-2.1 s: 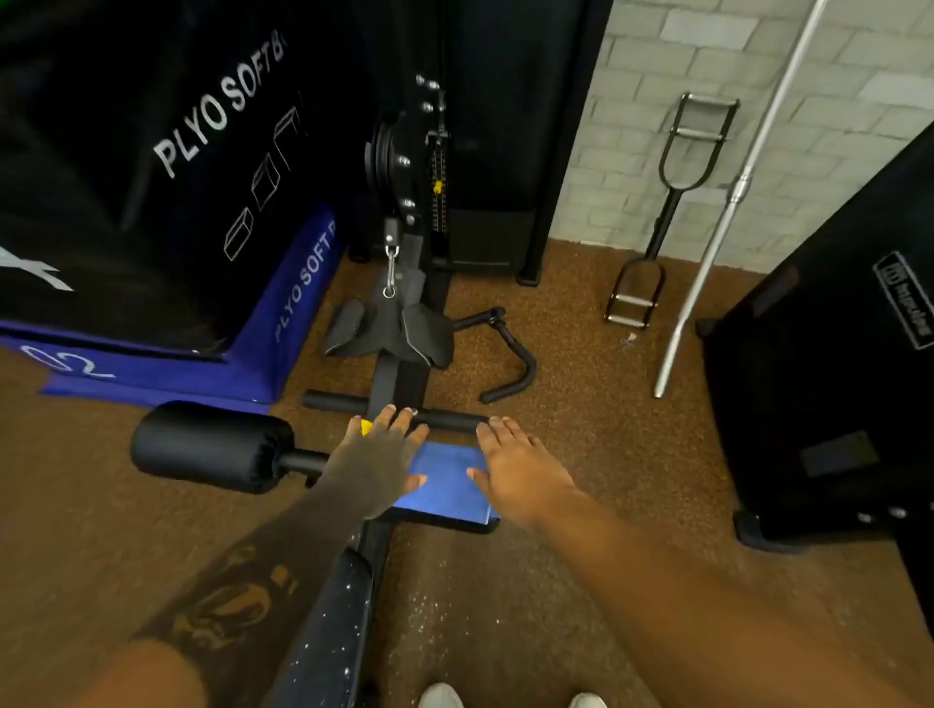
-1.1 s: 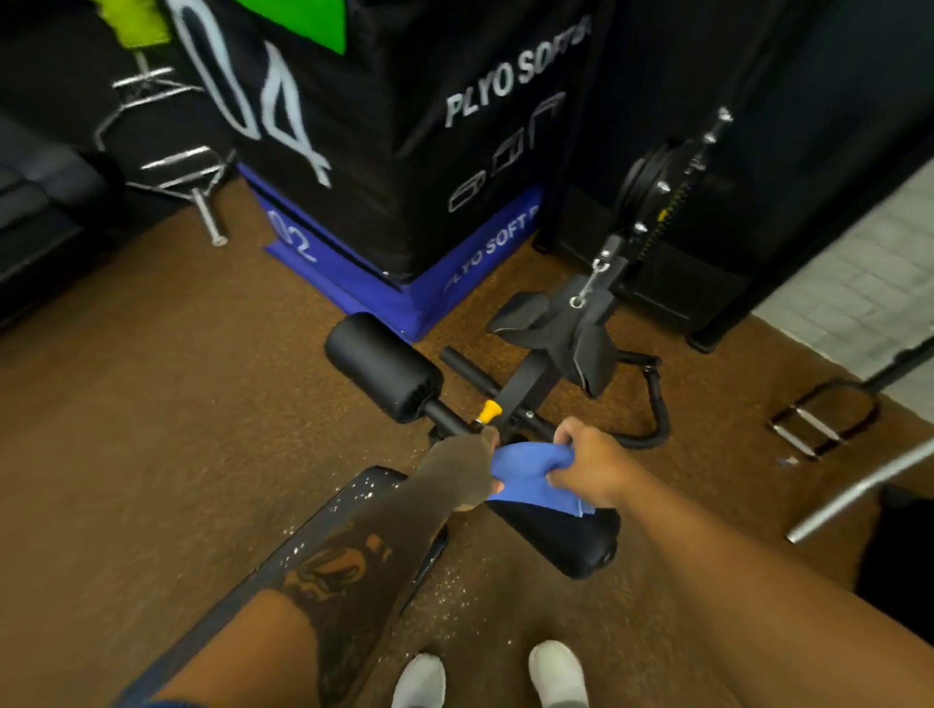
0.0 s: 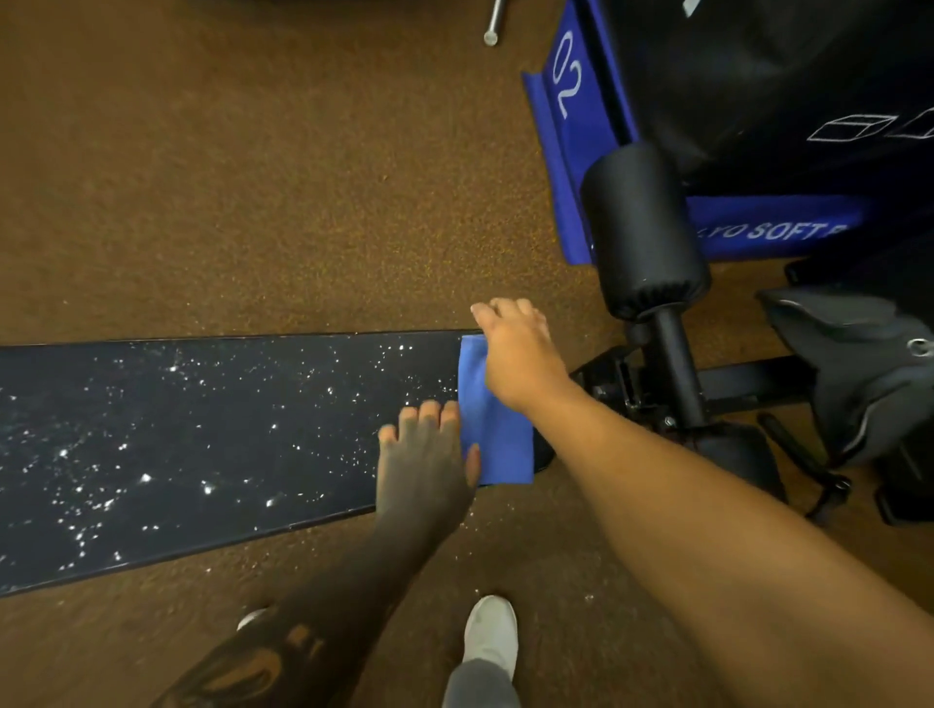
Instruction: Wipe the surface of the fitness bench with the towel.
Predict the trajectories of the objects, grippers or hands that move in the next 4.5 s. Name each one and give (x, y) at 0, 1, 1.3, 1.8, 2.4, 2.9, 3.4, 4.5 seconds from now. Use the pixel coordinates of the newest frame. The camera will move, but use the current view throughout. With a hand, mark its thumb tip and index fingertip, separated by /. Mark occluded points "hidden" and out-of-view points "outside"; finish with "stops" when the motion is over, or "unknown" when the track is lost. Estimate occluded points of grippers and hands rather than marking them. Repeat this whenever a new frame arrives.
blue folded towel: (495, 412) (512, 412) (517, 394) (513, 377) (494, 416) (487, 412) (468, 391) (469, 413)
left hand: (480, 445)/(451, 401) (443, 507)/(404, 385) (442, 509)/(405, 383) (441, 510)/(404, 383) (446, 502)/(396, 374) (438, 505)/(391, 373) (437, 507)/(386, 373) (408, 519)/(362, 385)
right hand: (503, 351)/(478, 304) (484, 418)/(510, 368) (491, 392)/(520, 346) (486, 383)/(512, 336) (467, 430)/(483, 374) (464, 425)/(477, 367) (454, 398)/(463, 345) (449, 394)/(465, 346)

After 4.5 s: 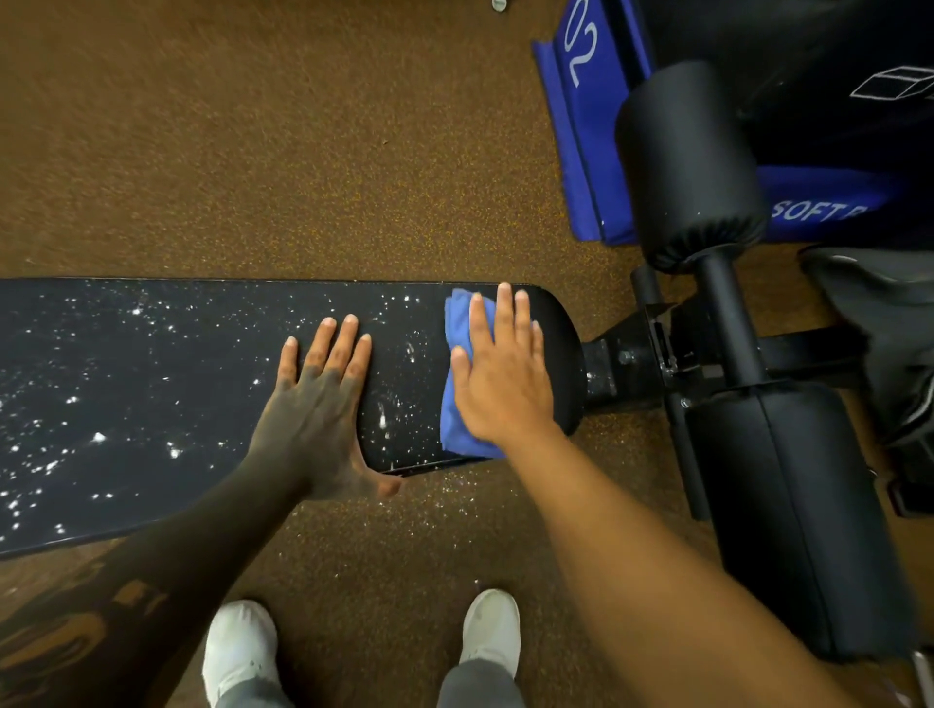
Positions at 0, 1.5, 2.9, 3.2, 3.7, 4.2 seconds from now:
blue folded towel: (483, 374) (487, 407) (433, 365) (426, 337) (392, 346) (409, 322)
left hand: (412, 490)/(360, 338) (396, 494)/(360, 345) (386, 486)/(337, 335) (385, 486)/(335, 333) (369, 488)/(307, 337) (360, 491)/(294, 338)
right hand: (459, 352)/(479, 299) (459, 399)/(492, 346) (410, 361)/(418, 302) (396, 327)/(413, 274) (367, 345)/(367, 290) (392, 305)/(407, 258)

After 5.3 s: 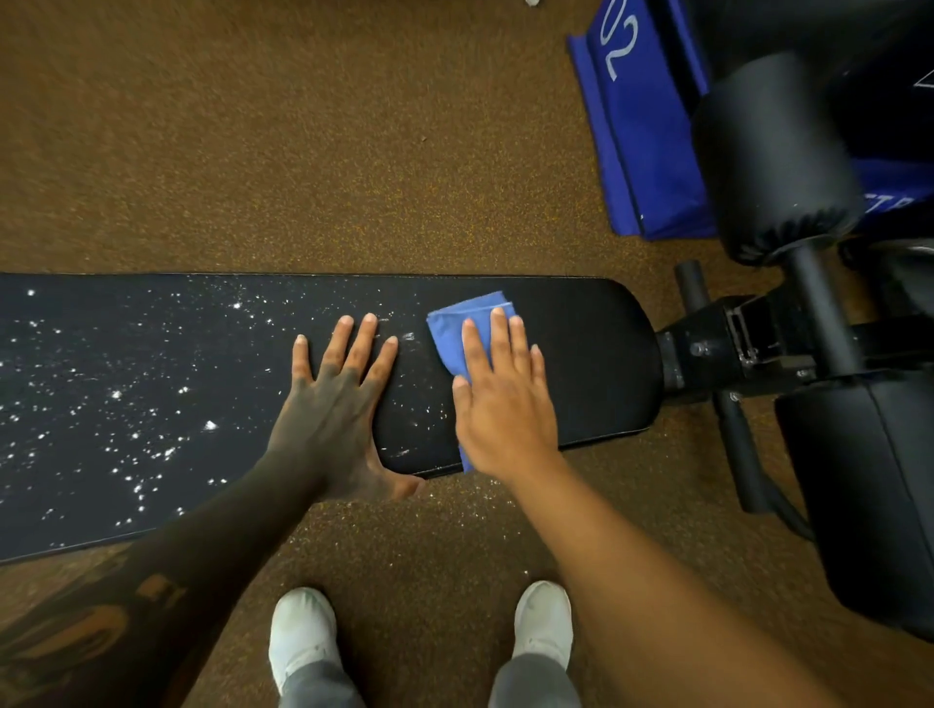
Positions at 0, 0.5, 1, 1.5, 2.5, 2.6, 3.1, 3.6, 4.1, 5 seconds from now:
blue folded towel: (482, 378) (523, 387) (483, 411) (448, 413) (424, 386) (422, 352) (427, 317) (356, 333) (393, 305) (375, 349)
left hand: (432, 489)/(386, 342) (421, 488)/(383, 338) (404, 493)/(366, 338) (370, 503)/(345, 347) (372, 493)/(320, 337) (373, 491)/(319, 333) (359, 505)/(300, 353) (346, 502)/(282, 359) (339, 498)/(268, 345) (340, 504)/(279, 350)
right hand: (465, 374)/(476, 319) (512, 382)/(532, 335) (459, 420)/(485, 370) (422, 423)/(438, 358) (395, 383)/(418, 324) (394, 348)/(419, 294) (402, 309)/(436, 263) (330, 330)/(349, 274) (376, 294)/(405, 251) (352, 343)/(382, 290)

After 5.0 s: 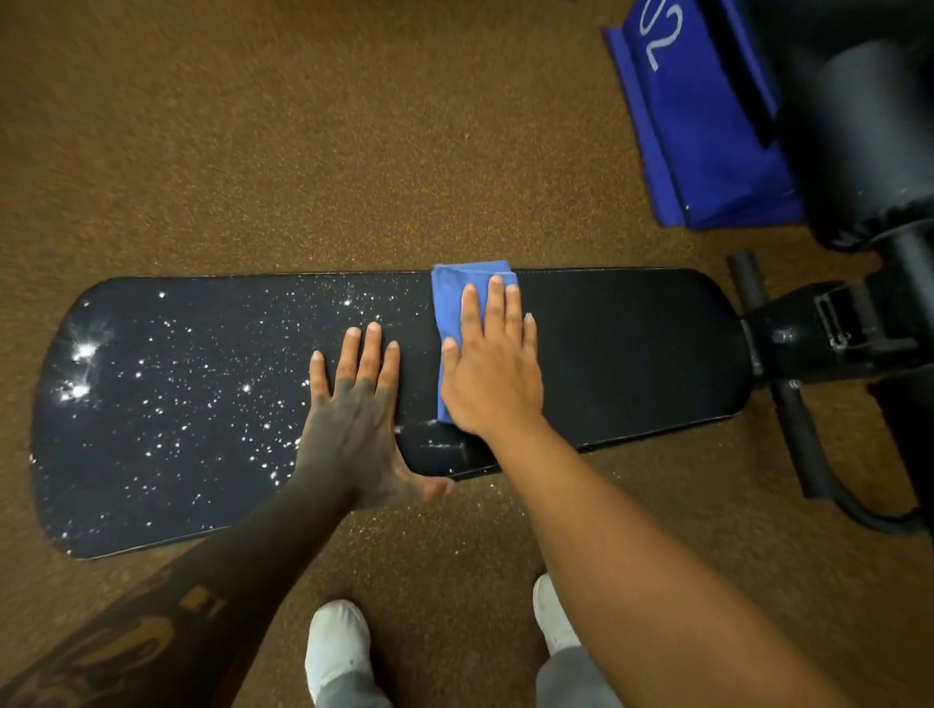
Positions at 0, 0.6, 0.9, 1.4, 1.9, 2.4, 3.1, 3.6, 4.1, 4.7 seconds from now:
blue folded towel: (476, 342) (473, 409) (467, 412) (463, 417) (478, 382) (449, 392) (428, 339) (414, 311) (392, 309) (376, 338)
left hand: (462, 487)/(388, 345) (423, 503)/(364, 351) (412, 510)/(360, 359) (400, 510)/(340, 362) (387, 512)/(338, 368) (380, 513)/(344, 377) (380, 510)/(330, 369) (380, 508)/(322, 374) (377, 506)/(314, 367) (360, 508)/(301, 364)
right hand: (455, 336)/(480, 285) (458, 414)/(477, 357) (445, 419)/(471, 362) (449, 425)/(468, 367) (460, 379)/(490, 331) (422, 398)/(439, 342) (403, 338)/(421, 288) (382, 308)/(414, 260) (372, 300)/(386, 252) (353, 340)/(368, 283)

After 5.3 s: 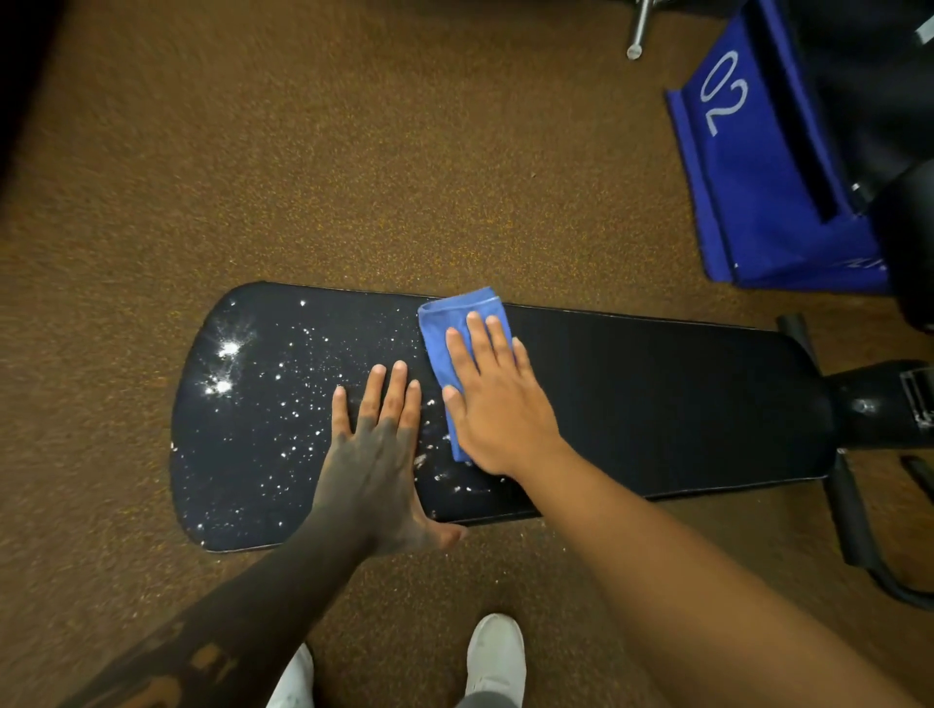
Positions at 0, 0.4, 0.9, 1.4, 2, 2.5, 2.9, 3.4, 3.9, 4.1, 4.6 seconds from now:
blue folded towel: (471, 374) (460, 376) (482, 396) (485, 431) (459, 470) (456, 460) (450, 428) (438, 358) (411, 340) (411, 366) (403, 383)
left hand: (474, 530)/(407, 380) (451, 533)/(386, 380) (435, 544)/(379, 386) (406, 549)/(371, 394) (406, 545)/(369, 393) (404, 542)/(364, 392) (400, 539)/(359, 391) (399, 535)/(357, 386) (399, 530)/(339, 378) (399, 525)/(336, 375) (397, 527)/(328, 377)
right hand: (452, 382)/(460, 326) (438, 383)/(450, 326) (470, 404)/(481, 348) (473, 436)/(493, 382) (438, 479)/(466, 420) (433, 477)/(453, 412) (421, 440)/(442, 376) (414, 368)/(422, 311) (387, 341)/(398, 288) (383, 379)/(393, 321) (374, 401)/(382, 339)

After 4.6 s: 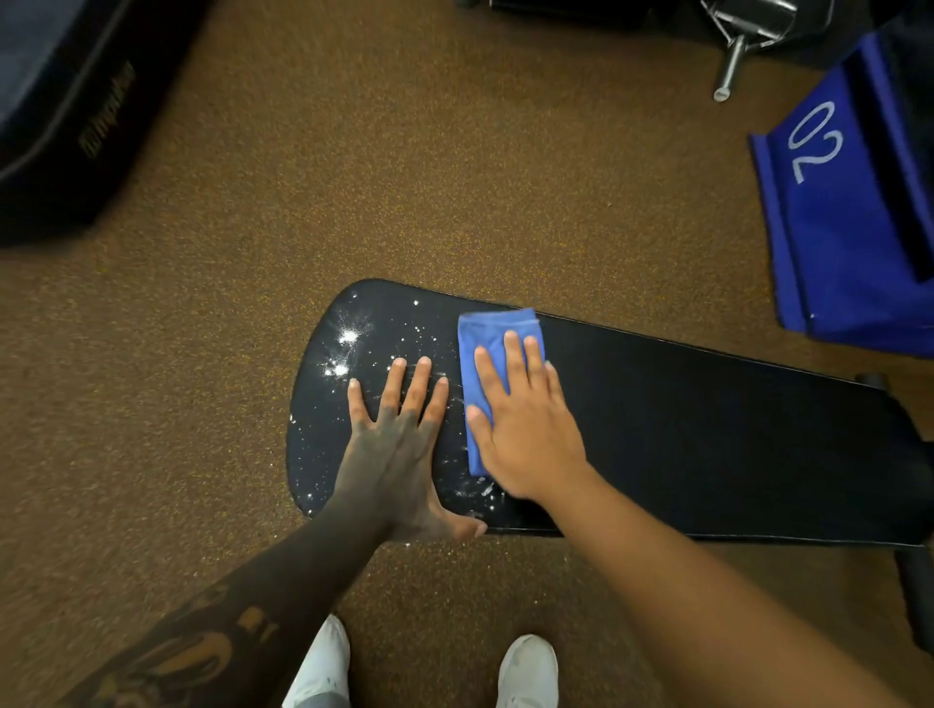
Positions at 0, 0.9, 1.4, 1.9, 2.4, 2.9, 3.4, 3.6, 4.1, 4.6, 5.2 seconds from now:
blue folded towel: (504, 390) (466, 333) (471, 397) (489, 451) (506, 448) (516, 464) (464, 464) (460, 407) (447, 370) (429, 358) (405, 369)
left hand: (492, 525)/(436, 374) (469, 527)/(407, 375) (450, 531)/(407, 377) (444, 532)/(415, 379) (430, 534)/(413, 383) (432, 525)/(411, 386) (394, 429)/(374, 364) (384, 426)/(370, 363) (330, 371)/(303, 342) (311, 360)/(346, 356) (305, 353)/(336, 354)
right hand: (475, 403)/(487, 345) (450, 330)/(457, 280) (447, 411)/(457, 352) (457, 462)/(492, 403) (483, 451)/(516, 395) (480, 473)/(526, 422) (426, 481)/(447, 416) (429, 415)/(449, 358) (411, 383)/(435, 328) (390, 372)/(414, 316) (367, 390)/(381, 327)

